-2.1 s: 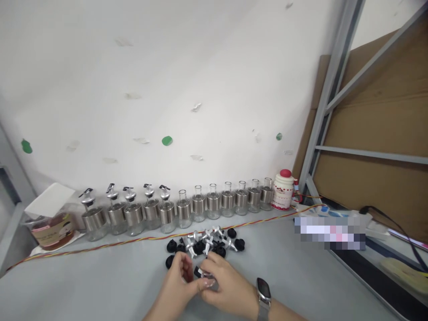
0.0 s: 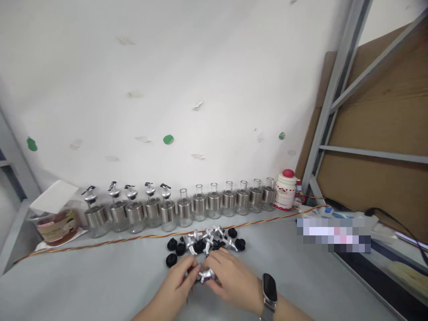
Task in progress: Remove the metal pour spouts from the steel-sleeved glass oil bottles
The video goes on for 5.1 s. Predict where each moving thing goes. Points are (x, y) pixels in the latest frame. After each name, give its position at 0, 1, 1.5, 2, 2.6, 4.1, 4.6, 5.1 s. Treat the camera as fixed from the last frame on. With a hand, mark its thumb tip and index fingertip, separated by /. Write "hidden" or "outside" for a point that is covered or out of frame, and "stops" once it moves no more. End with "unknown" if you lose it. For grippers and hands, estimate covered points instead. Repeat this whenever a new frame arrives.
metal pour spout: (207, 275) (214, 278) (212, 275) (213, 264) (218, 238) (203, 289) (210, 285) (225, 252)
black spout lever: hidden (203, 286) (201, 280) (201, 265) (216, 236) hidden hidden hidden
left hand: (200, 265)/(195, 280) (185, 245)/(182, 259) (176, 244)/(178, 245) (174, 243)/(178, 245) (175, 245)/(178, 244) (197, 272)/(200, 277) (204, 270)/(202, 288) (171, 236)/(176, 253)
right hand: (209, 280)/(207, 275) (210, 291)/(210, 280) (210, 289)/(210, 275) (207, 275)/(211, 267) (214, 244)/(217, 244) (198, 305)/(200, 294) (208, 294)/(204, 298) (224, 256)/(223, 258)

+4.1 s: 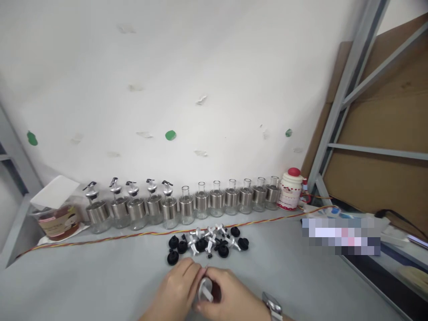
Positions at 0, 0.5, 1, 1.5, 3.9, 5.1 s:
metal pour spout: (205, 289) (212, 285) (229, 251) (227, 232) hidden hidden
metal pour spout: (168, 188) (168, 188) (168, 188) (168, 188) (258, 204) (181, 292)
steel-sleeved glass oil bottle: (170, 210) (170, 210) (170, 210) (170, 210) (204, 284) (168, 212)
left hand: (199, 272)/(202, 276) (206, 270)/(204, 288) (173, 234)/(178, 251) (169, 233)/(167, 240) (202, 313)/(206, 272) (148, 234)/(147, 224)
right hand: (200, 306)/(202, 294) (210, 295)/(207, 298) (227, 256)/(227, 258) (229, 236)/(226, 219) (249, 201)/(248, 205) (162, 197)/(171, 197)

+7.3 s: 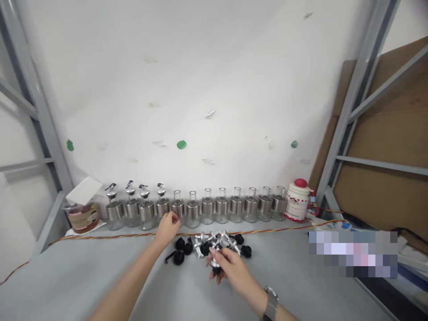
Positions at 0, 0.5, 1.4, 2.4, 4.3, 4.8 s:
metal pour spout: (215, 259) (213, 251) (209, 271) (207, 265) hidden (216, 252)
black spout stopper: (217, 269) (223, 258) hidden (213, 274) hidden hidden
left hand: (181, 217)/(179, 213) (199, 240)/(201, 254) (211, 283)/(203, 268) (204, 267)/(203, 254) (174, 241)/(174, 257) (182, 243)/(185, 241)
right hand: (212, 249)/(211, 259) (218, 230)/(208, 242) (211, 250)/(207, 269) (211, 251)/(203, 266) unknown

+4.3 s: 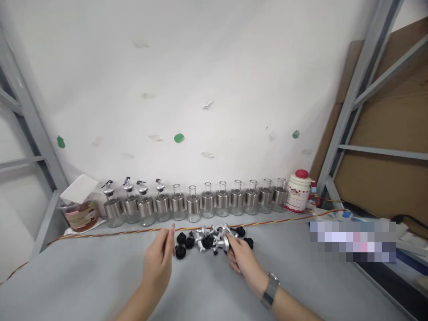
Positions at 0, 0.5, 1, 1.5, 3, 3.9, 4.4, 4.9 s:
metal pour spout: hidden (218, 246) (211, 264) (210, 264) (205, 272) (205, 266) (202, 276) (206, 258)
black spout stopper: hidden hidden hidden hidden (211, 273) (212, 269) (211, 275) (226, 245)
left hand: (175, 237)/(175, 252) (183, 238)/(186, 236) (214, 273)/(212, 259) (207, 257)/(204, 274) (207, 256)/(206, 274) (206, 253)/(205, 272) (199, 278)/(190, 286) (202, 260)/(202, 271)

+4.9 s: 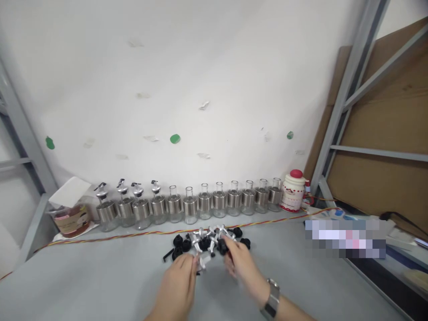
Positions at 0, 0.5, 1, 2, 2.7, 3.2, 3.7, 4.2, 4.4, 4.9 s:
metal pour spout: (203, 261) (196, 254) (204, 266) (208, 276) (207, 271) (207, 276) (210, 275) (206, 279) (211, 288) (213, 287)
black spout stopper: (223, 247) (218, 260) stops
left hand: (199, 263)/(199, 275) (194, 243)/(191, 270) (201, 252)/(204, 276) (204, 276)/(207, 256) (203, 272)/(202, 252) (199, 273)/(203, 257) (203, 269)/(203, 252) (200, 267)/(203, 253) (207, 277)/(212, 258) (206, 281)/(205, 288)
right hand: (223, 233)/(225, 254) (215, 245)/(223, 258) (211, 259)/(214, 277) (207, 255)/(204, 287) (210, 249)/(204, 278) (207, 256)/(206, 277) (210, 249)/(201, 279) (199, 272)/(197, 278) (198, 307)/(198, 301) (210, 308)/(206, 295)

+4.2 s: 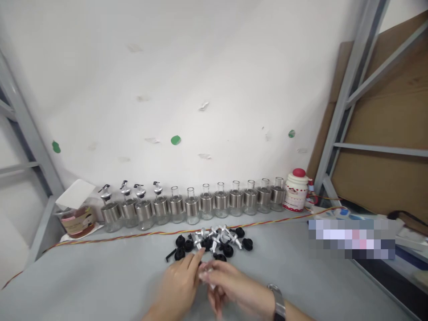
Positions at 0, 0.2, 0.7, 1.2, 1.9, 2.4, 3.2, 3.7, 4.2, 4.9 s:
metal pour spout: (209, 278) (214, 288) (216, 287) (216, 285) (214, 281) (214, 283) (197, 237) hidden hidden hidden
metal pour spout: (158, 188) (158, 188) (158, 188) (158, 188) (158, 188) (158, 188) (158, 188) (158, 188) (158, 188) (210, 228)
steel-sleeved glass oil bottle: (160, 210) (160, 210) (160, 210) (160, 210) (160, 210) (160, 210) (160, 210) (160, 210) (160, 211) (179, 230)
left hand: (202, 267)/(206, 253) (209, 277)/(214, 258) (209, 280)/(207, 287) (209, 280)/(210, 289) (175, 230)/(174, 247) (176, 231)/(175, 247) (164, 227)/(173, 244) (159, 227)/(170, 238) (161, 230)/(161, 232) (171, 235)/(170, 221)
right hand: (201, 271)/(199, 277) (200, 307)/(200, 300) (213, 308)/(208, 295) (214, 308)/(210, 295) (213, 299)/(205, 286) (210, 301)/(203, 288) (200, 244)/(194, 233) (165, 210)/(161, 201) (152, 203)/(152, 197) (206, 250)/(204, 244)

